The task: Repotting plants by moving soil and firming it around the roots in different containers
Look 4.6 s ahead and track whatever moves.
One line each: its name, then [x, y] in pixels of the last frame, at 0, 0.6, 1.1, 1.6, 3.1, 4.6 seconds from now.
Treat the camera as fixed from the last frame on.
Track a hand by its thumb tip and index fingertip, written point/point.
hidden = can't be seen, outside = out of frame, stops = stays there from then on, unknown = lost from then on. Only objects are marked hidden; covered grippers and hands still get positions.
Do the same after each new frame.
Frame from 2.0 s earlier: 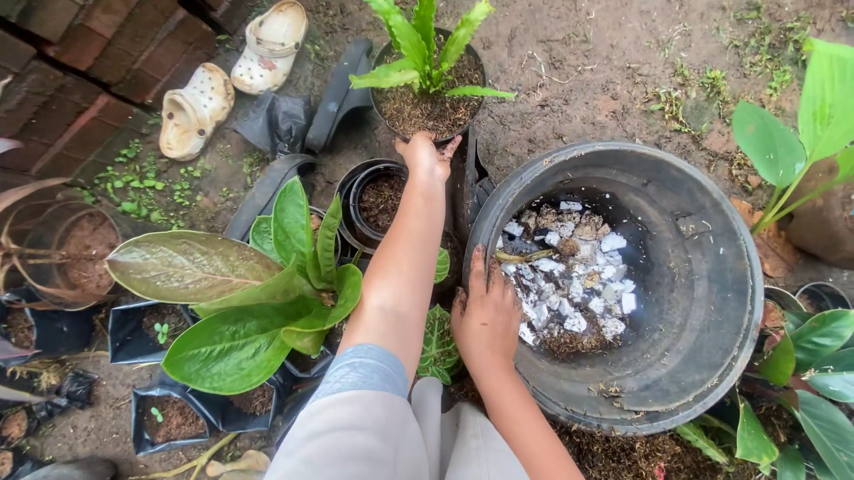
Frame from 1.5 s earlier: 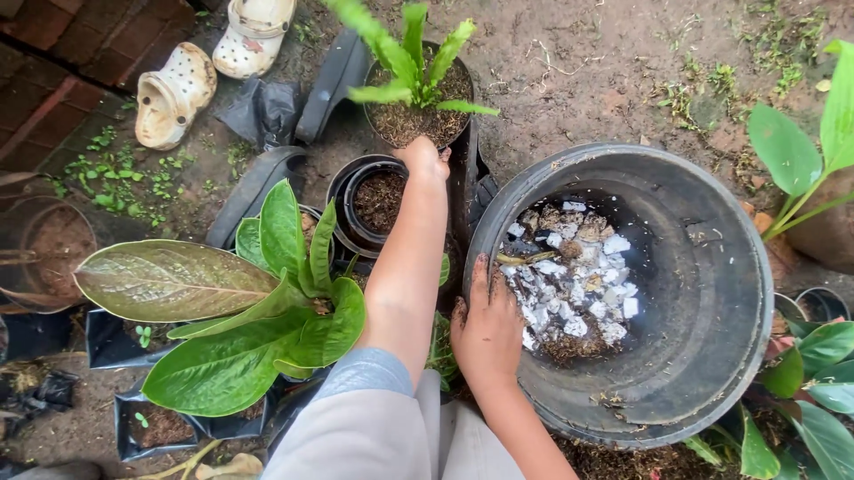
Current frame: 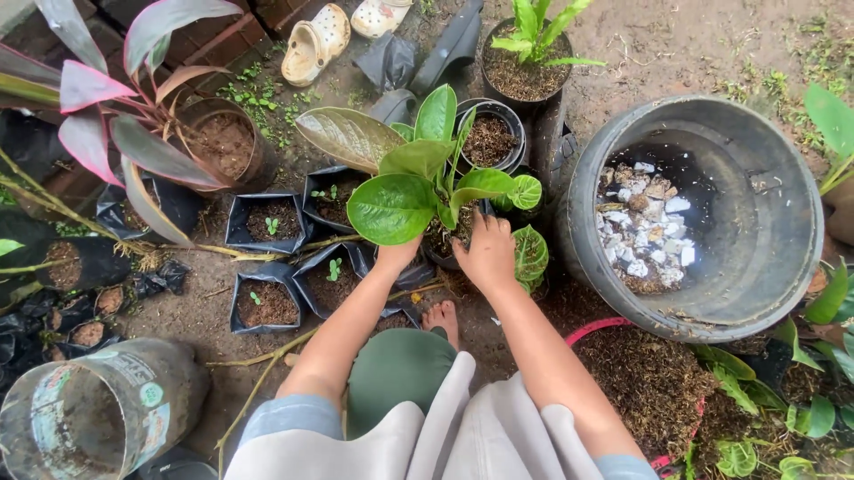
broad-leaved plant in black polybag: [430, 197] [438, 200] [448, 218] [531, 276] [705, 466] [672, 437]
left hand: [423, 238]/[421, 238] [422, 237]/[421, 234] [427, 252]/[424, 244] [469, 288]/[464, 295] [564, 335]/[573, 336] [565, 347]/[566, 339]
right hand: [456, 243]/[475, 213] [465, 204]/[493, 194] [443, 227]/[470, 209] [494, 266]/[550, 232] [700, 434]/[721, 438] [642, 413]/[643, 402]

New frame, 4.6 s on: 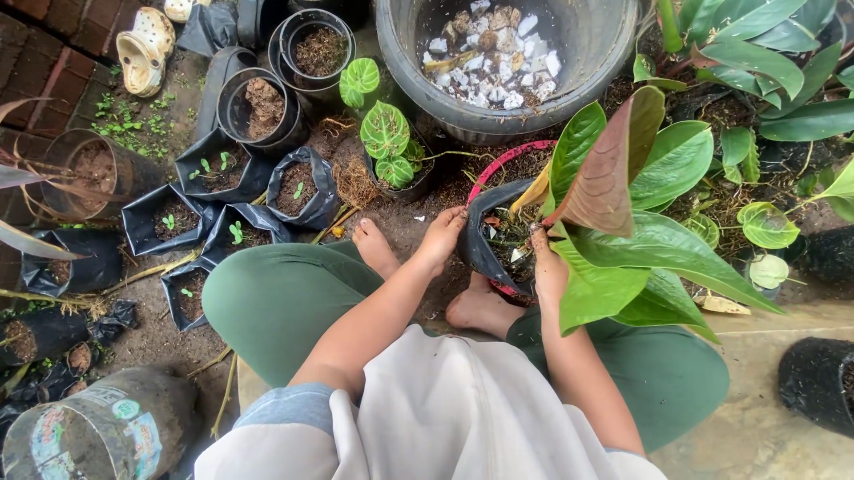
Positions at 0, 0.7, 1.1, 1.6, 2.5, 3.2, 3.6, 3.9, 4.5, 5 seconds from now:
broad-leaved plant in black polybag: [550, 229] [538, 235] [537, 235] [539, 232] [538, 231] [537, 227] [541, 222] [537, 221] stops
small white foam piece: hidden hidden hidden hidden hidden [481, 223] [446, 201] hidden hidden hidden
left hand: [462, 215]/[465, 209] [480, 239]/[483, 219] [475, 243]/[475, 222] [475, 244]/[477, 222] [475, 243]/[471, 223] [480, 232]/[477, 221] [448, 207]/[453, 202] [434, 204]/[441, 200] [341, 189]/[330, 191] [493, 251]/[492, 242]
right hand: [532, 229]/[545, 224] [521, 251]/[531, 232] [520, 256]/[522, 234] [526, 236]/[536, 226] [530, 249]/[528, 229] [520, 236]/[526, 228] [524, 231]/[539, 220] [529, 227]/[541, 216] [529, 232]/[544, 220] [525, 226]/[543, 215]

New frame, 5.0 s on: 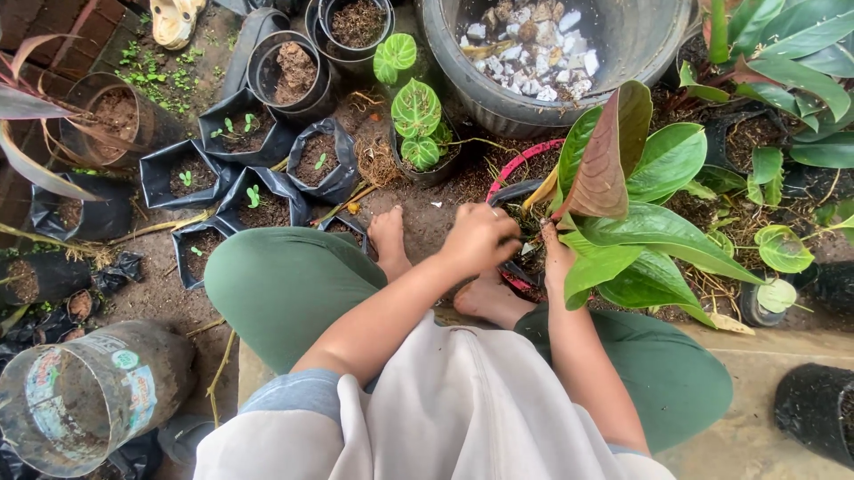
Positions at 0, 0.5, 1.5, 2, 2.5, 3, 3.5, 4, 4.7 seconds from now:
left hand: [514, 245]/[513, 236] [526, 254]/[519, 243] [530, 248]/[527, 245] [515, 226]/[513, 221] [379, 147]/[362, 149] [482, 184]/[491, 175] [514, 241]/[516, 218] stops

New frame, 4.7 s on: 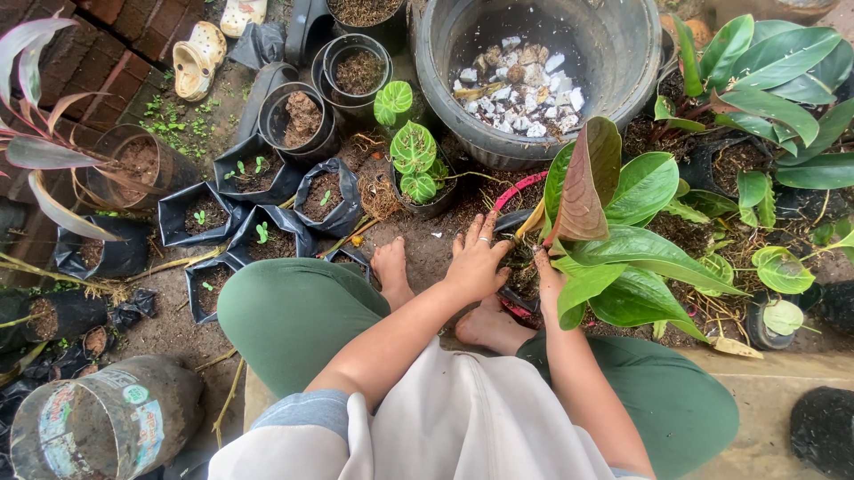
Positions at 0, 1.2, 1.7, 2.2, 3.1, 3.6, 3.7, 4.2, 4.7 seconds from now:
broad-leaved plant in black polybag: [547, 248] [548, 249] [549, 243] [562, 245] [582, 267] [580, 265] [579, 264] [576, 256] [566, 252]
left hand: [505, 272]/[507, 245] [505, 271]/[510, 242] [475, 212]/[477, 205] [461, 215]/[474, 222] [491, 225]/[494, 219] [488, 222]/[484, 232] [487, 222]/[487, 232] [484, 236]/[482, 243] [473, 229]/[478, 243]
right hand: [533, 254]/[554, 243] [522, 250]/[542, 242] [534, 238]/[550, 232] [568, 234]/[585, 233] [594, 248]/[580, 245] [599, 250]/[582, 243] [599, 252]/[582, 244] [599, 248]/[590, 248] [586, 242]/[599, 242]

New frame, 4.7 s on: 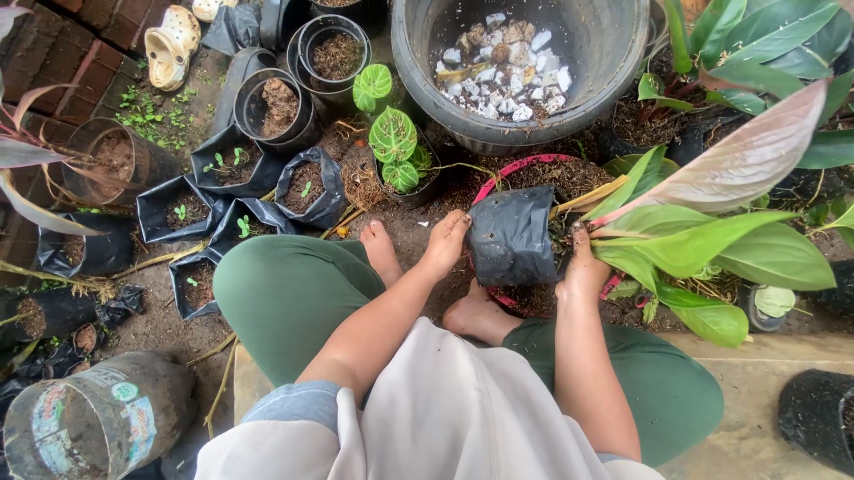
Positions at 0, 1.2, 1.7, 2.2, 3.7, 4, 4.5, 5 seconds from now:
broad-leaved plant in black polybag: [560, 235] [543, 240] [540, 241] [528, 242] [534, 241] stops
left hand: [465, 215]/[470, 229] [457, 216]/[462, 210] [471, 234]/[480, 224] [467, 237]/[469, 229] [502, 244]/[501, 207] [506, 240]/[504, 215] [499, 237]/[495, 229] [496, 234]/[489, 228]
right hand: [580, 224]/[594, 223] [532, 250]/[553, 235] [523, 245]/[535, 240] [526, 252]/[519, 233] [520, 241]/[540, 224] [520, 237]/[534, 233] [519, 242]/[532, 240] [524, 242]/[538, 231]

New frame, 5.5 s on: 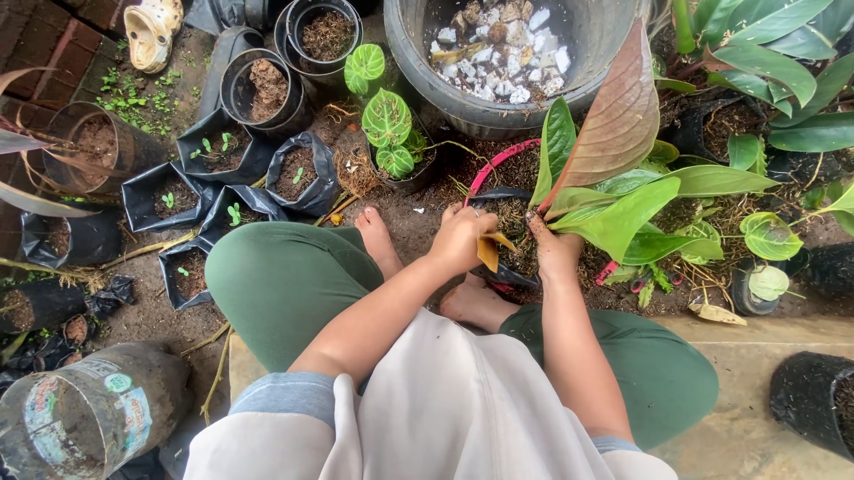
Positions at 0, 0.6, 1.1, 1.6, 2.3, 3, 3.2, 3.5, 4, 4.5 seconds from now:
broad-leaved plant in black polybag: [538, 224] [538, 222] [539, 218] [538, 223] [475, 205] [476, 200] [475, 200] [470, 185] [476, 185] [478, 183]
left hand: [500, 242]/[492, 233] [500, 251]/[488, 246] [514, 239]/[507, 232] [541, 254]/[520, 191] [472, 222]/[489, 205] [488, 202]/[483, 183] [493, 199]/[474, 174] [471, 178]/[446, 158] [485, 176]/[451, 156] [501, 186]/[471, 156]
right hand: [527, 220]/[547, 209] [528, 217]/[549, 210] [526, 214]/[542, 211] [543, 228]/[557, 216] [566, 207]/[560, 213] [574, 212]/[557, 209] [577, 212]/[561, 215] [591, 220]/[564, 226] [577, 221]/[559, 227] [576, 213]/[558, 218]

